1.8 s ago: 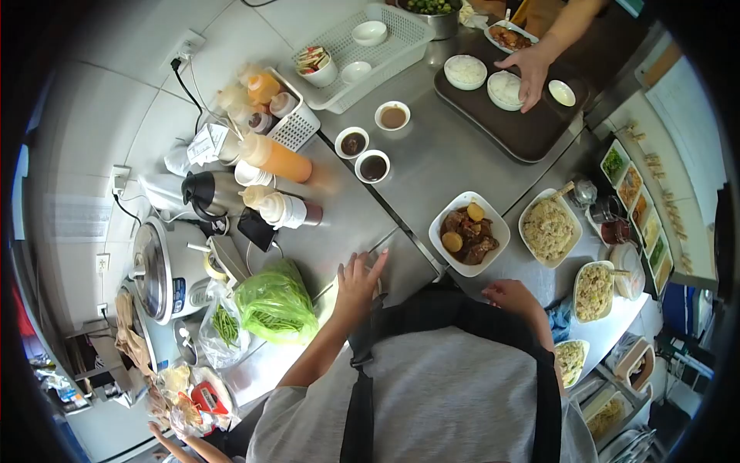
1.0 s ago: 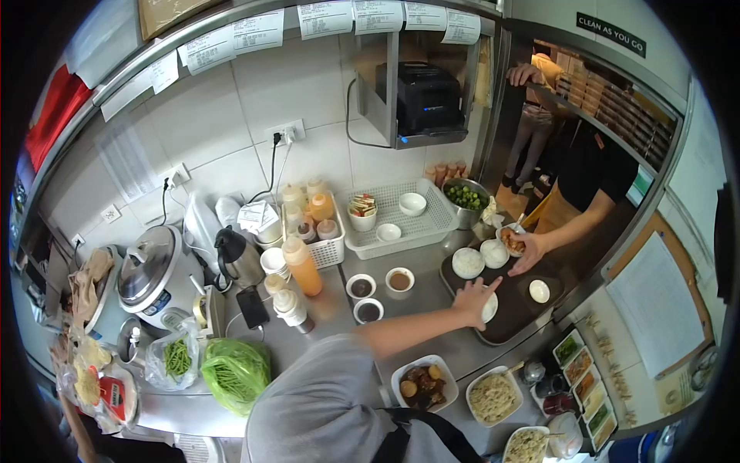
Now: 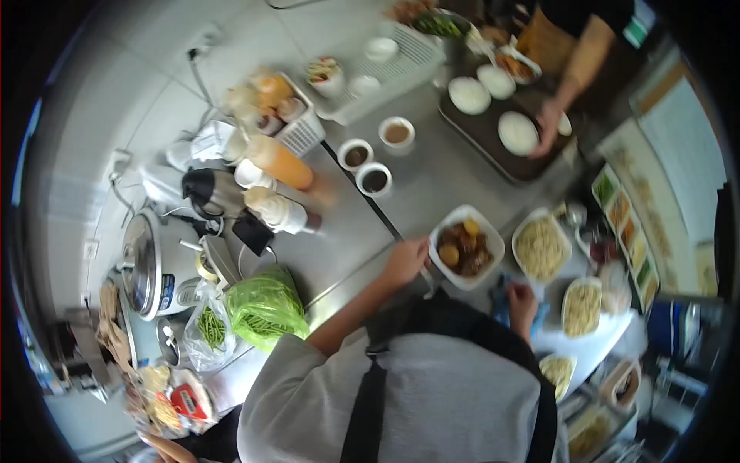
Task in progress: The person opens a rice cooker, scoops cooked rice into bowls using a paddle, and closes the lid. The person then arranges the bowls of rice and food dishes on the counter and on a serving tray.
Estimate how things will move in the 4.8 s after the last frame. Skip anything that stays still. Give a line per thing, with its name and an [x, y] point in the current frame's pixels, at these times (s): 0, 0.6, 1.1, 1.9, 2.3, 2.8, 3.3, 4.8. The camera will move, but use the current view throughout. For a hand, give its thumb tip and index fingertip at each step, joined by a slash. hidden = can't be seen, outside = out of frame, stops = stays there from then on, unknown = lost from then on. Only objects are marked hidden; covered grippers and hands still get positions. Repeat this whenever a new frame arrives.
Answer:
white square bowl of meat and potato stew: [466, 247] [451, 252] [451, 254] [450, 253] [450, 252] [453, 252] [453, 249] [457, 228]
blue cloth: [509, 303] [491, 278] [493, 272] [492, 272] [489, 275] [492, 270] [498, 262] [481, 282]
left hand: [429, 247]/[428, 252] [420, 231]/[419, 237] [422, 231]/[421, 233] [413, 243]/[415, 248] [451, 216]/[451, 215] [444, 220]/[443, 214] [434, 222]/[432, 220] [433, 242]/[438, 244]
right hand: [509, 286]/[512, 287] [469, 210]/[469, 201] [463, 223]/[464, 208] [495, 248]/[497, 240] [465, 226]/[469, 217] [482, 233]/[487, 225] [496, 237]/[505, 231] [479, 294]/[486, 281]

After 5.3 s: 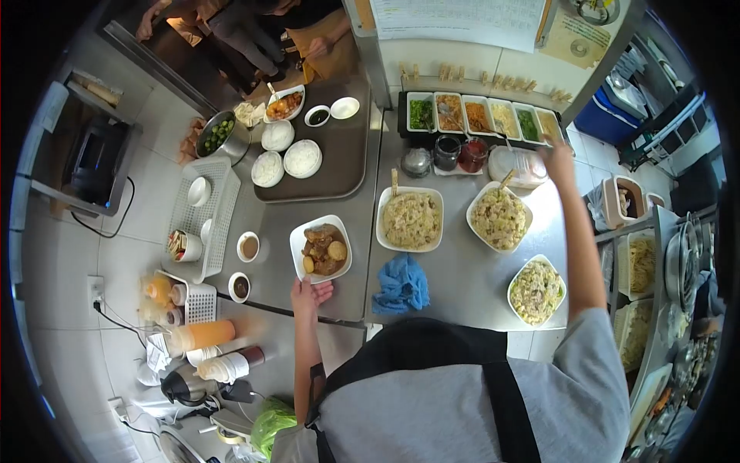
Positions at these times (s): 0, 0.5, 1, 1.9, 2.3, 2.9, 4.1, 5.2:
small metal tongs: hidden [565, 132] [558, 130] [535, 110] [327, 249] [500, 114] hidden hidden
right hand: [539, 149]/[542, 132] [567, 133]/[572, 127] [564, 131]/[567, 133] [543, 128]/[541, 124] [344, 252]/[341, 243] [507, 126]/[513, 125] [533, 122]/[535, 118] [503, 107]/[501, 108]

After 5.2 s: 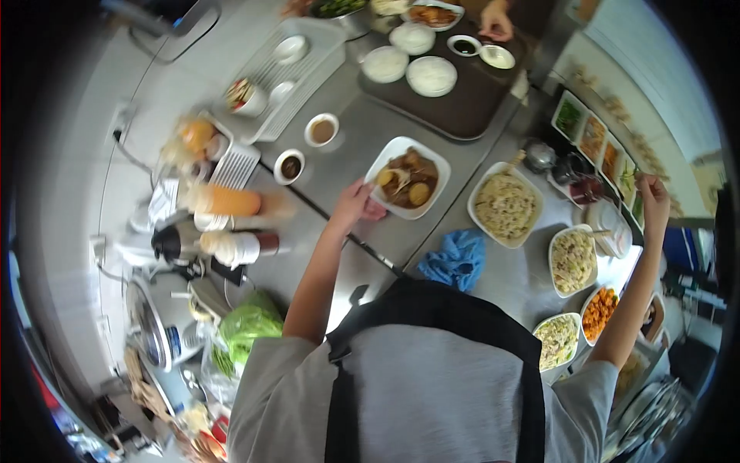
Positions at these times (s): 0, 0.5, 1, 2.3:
pinch of green garnish: [630, 177] [406, 174] stops
white-wrapped squeeze bottle of dark sauce: [245, 247] [245, 247] [245, 247] [352, 177]
left hand: [370, 183]/[376, 182] [364, 180]/[370, 175] [280, 268]/[254, 278] [346, 185]/[362, 158]
right hand: [640, 179]/[637, 177] [403, 163]/[409, 155] [431, 220]/[436, 213] [440, 269]/[442, 253]

